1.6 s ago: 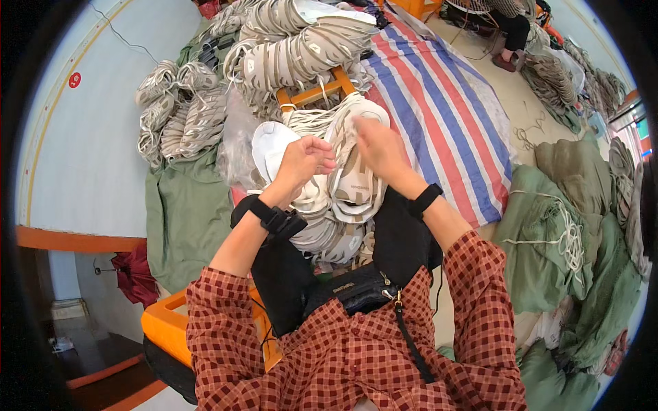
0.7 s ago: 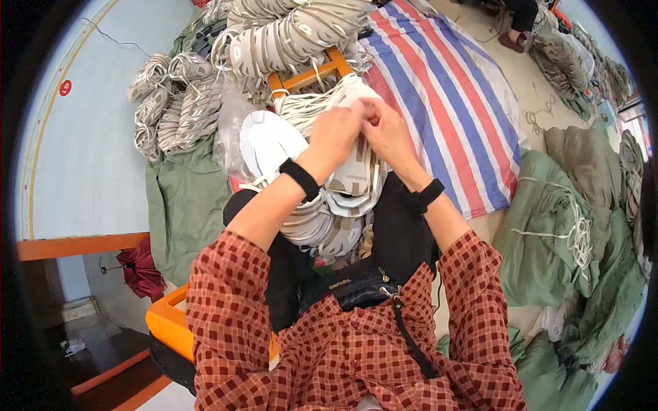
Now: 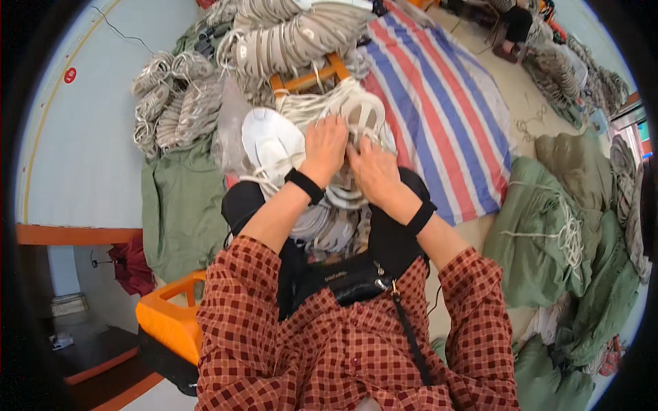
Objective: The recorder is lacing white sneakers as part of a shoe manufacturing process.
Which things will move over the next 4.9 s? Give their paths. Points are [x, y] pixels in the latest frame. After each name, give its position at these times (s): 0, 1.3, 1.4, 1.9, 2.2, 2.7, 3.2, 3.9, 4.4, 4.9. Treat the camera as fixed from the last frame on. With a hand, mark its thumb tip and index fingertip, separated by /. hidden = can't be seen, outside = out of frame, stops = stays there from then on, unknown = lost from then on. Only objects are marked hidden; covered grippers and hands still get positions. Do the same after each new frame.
white and beige sneaker upper: [360, 128] [353, 149] [354, 150] [353, 145] [357, 141] [357, 144] [355, 139] [353, 148] stops
white flat shoelace: [359, 135] [349, 142] [350, 140] [348, 143] [352, 141] [359, 138] [356, 135] [345, 153] [350, 174] [345, 149]
left hand: [339, 142]/[340, 129] [359, 249]/[357, 258] [357, 233]/[354, 251] [346, 184]/[355, 189] [338, 181]/[347, 177] [339, 153]/[350, 159] [372, 161]/[372, 164] [320, 313]/[321, 326] outside [256, 409]/outside
right hand: [359, 168]/[355, 153] [394, 162]/[390, 170] [383, 140]/[383, 139] [367, 194]/[370, 188] [377, 200]/[374, 195] [369, 157]/[371, 151] [380, 147]/[378, 148] [386, 135]/[385, 130] [382, 150]/[377, 145] [370, 144]/[375, 143]

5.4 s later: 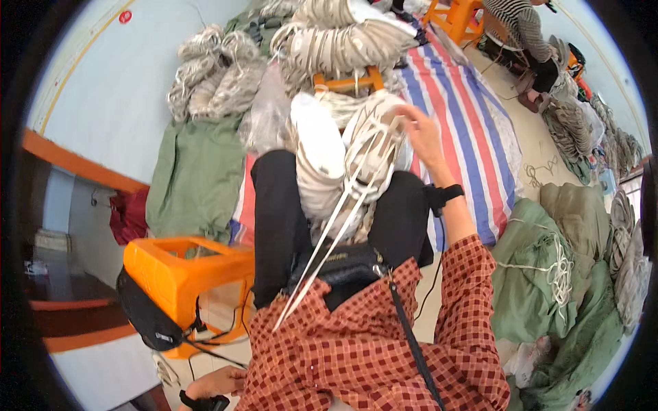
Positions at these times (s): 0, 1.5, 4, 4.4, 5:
white and beige sneaker upper: [375, 139] [374, 140] [381, 140] [378, 141] [393, 133]
white flat shoelace: [373, 139] [371, 143] hidden [388, 131] [387, 142]
left hand: [247, 384]/[254, 388] [238, 360]/[246, 360] unknown
right hand: [402, 119]/[397, 109] [377, 115]/[381, 110] [398, 139]/[401, 139] [383, 145]/[386, 139] [440, 275]/[435, 278]

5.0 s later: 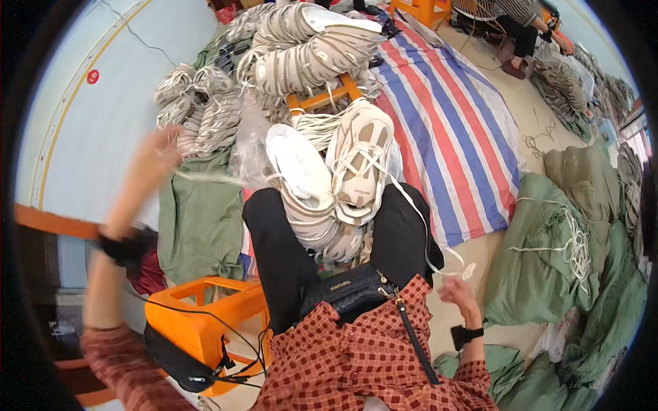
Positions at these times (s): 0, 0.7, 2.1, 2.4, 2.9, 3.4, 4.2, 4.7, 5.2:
white and beige sneaker upper: [363, 159] [363, 159] [363, 159] [363, 159] [358, 147] [353, 142] [355, 146] [359, 150] [356, 151]
white flat shoelace: [364, 159] [358, 160] [377, 145] [364, 146] [356, 147] [355, 148] [357, 147] [359, 148] [351, 142]
left hand: [176, 157]/[179, 137] [319, 169]/[319, 160] [82, 225]/[77, 210] [126, 179]/[130, 172] [316, 146]/[320, 143] [327, 148]/[325, 150] [341, 150]/[339, 143] [334, 158]/[336, 145] [331, 151]/[333, 138]
right hand: [450, 274]/[446, 277] [396, 180]/[398, 180] [578, 247]/[578, 238] [437, 175]/[432, 174] [379, 153]/[378, 153] [376, 149]/[381, 152] [376, 164]/[380, 152] [379, 163]/[373, 154] [369, 158]/[368, 154]

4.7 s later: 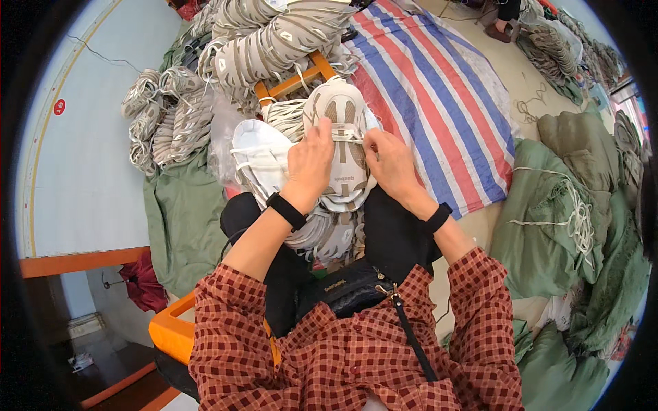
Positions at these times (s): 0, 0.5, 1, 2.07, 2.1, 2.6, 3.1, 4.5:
white and beige sneaker upper: [344, 142] [342, 142] [336, 136] [331, 137] [331, 137] [337, 142] [347, 142] [339, 143]
white flat shoelace: [347, 135] [336, 129] [331, 130] [329, 127] [331, 127] [339, 134] [353, 132] [338, 140]
left hand: [320, 148]/[321, 134] [315, 141]/[316, 127] [315, 139]/[313, 130] [317, 142]/[316, 135] [314, 140]/[314, 133] [315, 147]/[310, 148] [330, 144]/[328, 145] [254, 259]/[255, 250]
right hand: [370, 149]/[363, 140] [358, 144]/[357, 140] [335, 148]/[335, 140] [334, 148]/[344, 145] [331, 147]/[341, 145] [386, 162]/[373, 167] [578, 251]/[577, 258] [359, 142]/[360, 153]

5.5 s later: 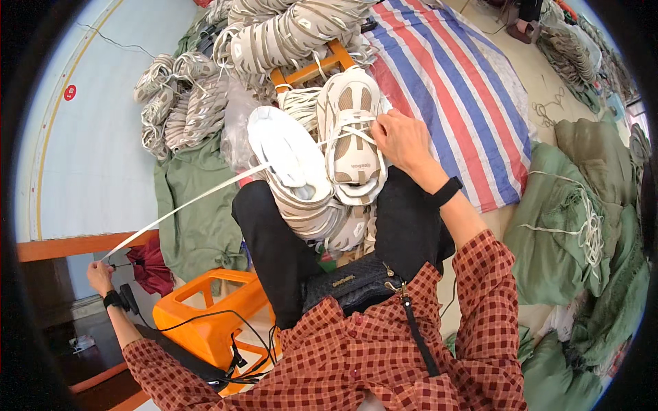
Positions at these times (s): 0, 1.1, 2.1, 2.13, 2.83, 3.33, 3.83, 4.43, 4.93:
white flat shoelace: [352, 126] [358, 128] [367, 124] [370, 123] [391, 141] [363, 136] [363, 131] [357, 128] [361, 126]
left hand: [98, 259]/[101, 262] [340, 138]/[341, 136] [354, 117]/[344, 116] [353, 123]/[344, 121] [304, 45]/[316, 33] [78, 155]/[80, 143] [132, 161]/[137, 155] [325, 137]/[325, 140] [337, 134]/[335, 128]
right hand: [377, 124]/[385, 128] [376, 120]/[385, 114] [413, 212]/[412, 215] [412, 224]/[411, 227] [554, 214]/[550, 206] [577, 219]/[575, 208] [406, 123]/[399, 128] [385, 133]/[390, 135] [382, 134]/[387, 138]

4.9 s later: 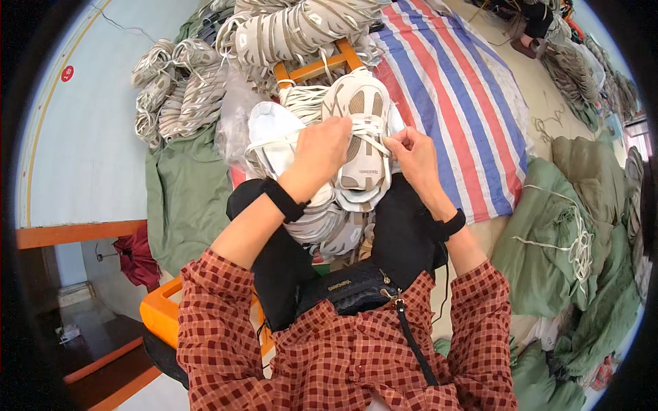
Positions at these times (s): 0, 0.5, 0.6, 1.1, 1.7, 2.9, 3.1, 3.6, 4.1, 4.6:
white and beige sneaker upper: [364, 137] [365, 138] [365, 137] [363, 119] [373, 140] [367, 139] stops
white flat shoelace: [366, 130] [366, 132] [367, 131] [355, 118] [375, 139] [371, 138] [371, 136] [368, 134] [369, 132] [367, 139]
left hand: [341, 137]/[340, 131] [336, 155]/[339, 140] [335, 157]/[343, 143] [352, 148]/[357, 139] [408, 277]/[405, 276] [362, 130]/[363, 124] [350, 127]/[354, 122] [350, 136]/[351, 127] [378, 178]/[383, 172] [216, 195]/[226, 175]
right hand: [386, 141]/[391, 145] [392, 157]/[389, 140] [393, 158]/[390, 145] [368, 145]/[368, 143] [378, 228]/[375, 213] [546, 249]/[537, 246] [543, 249]/[534, 245] [542, 266]/[539, 259] [401, 140]/[401, 134] [401, 153]/[399, 152]

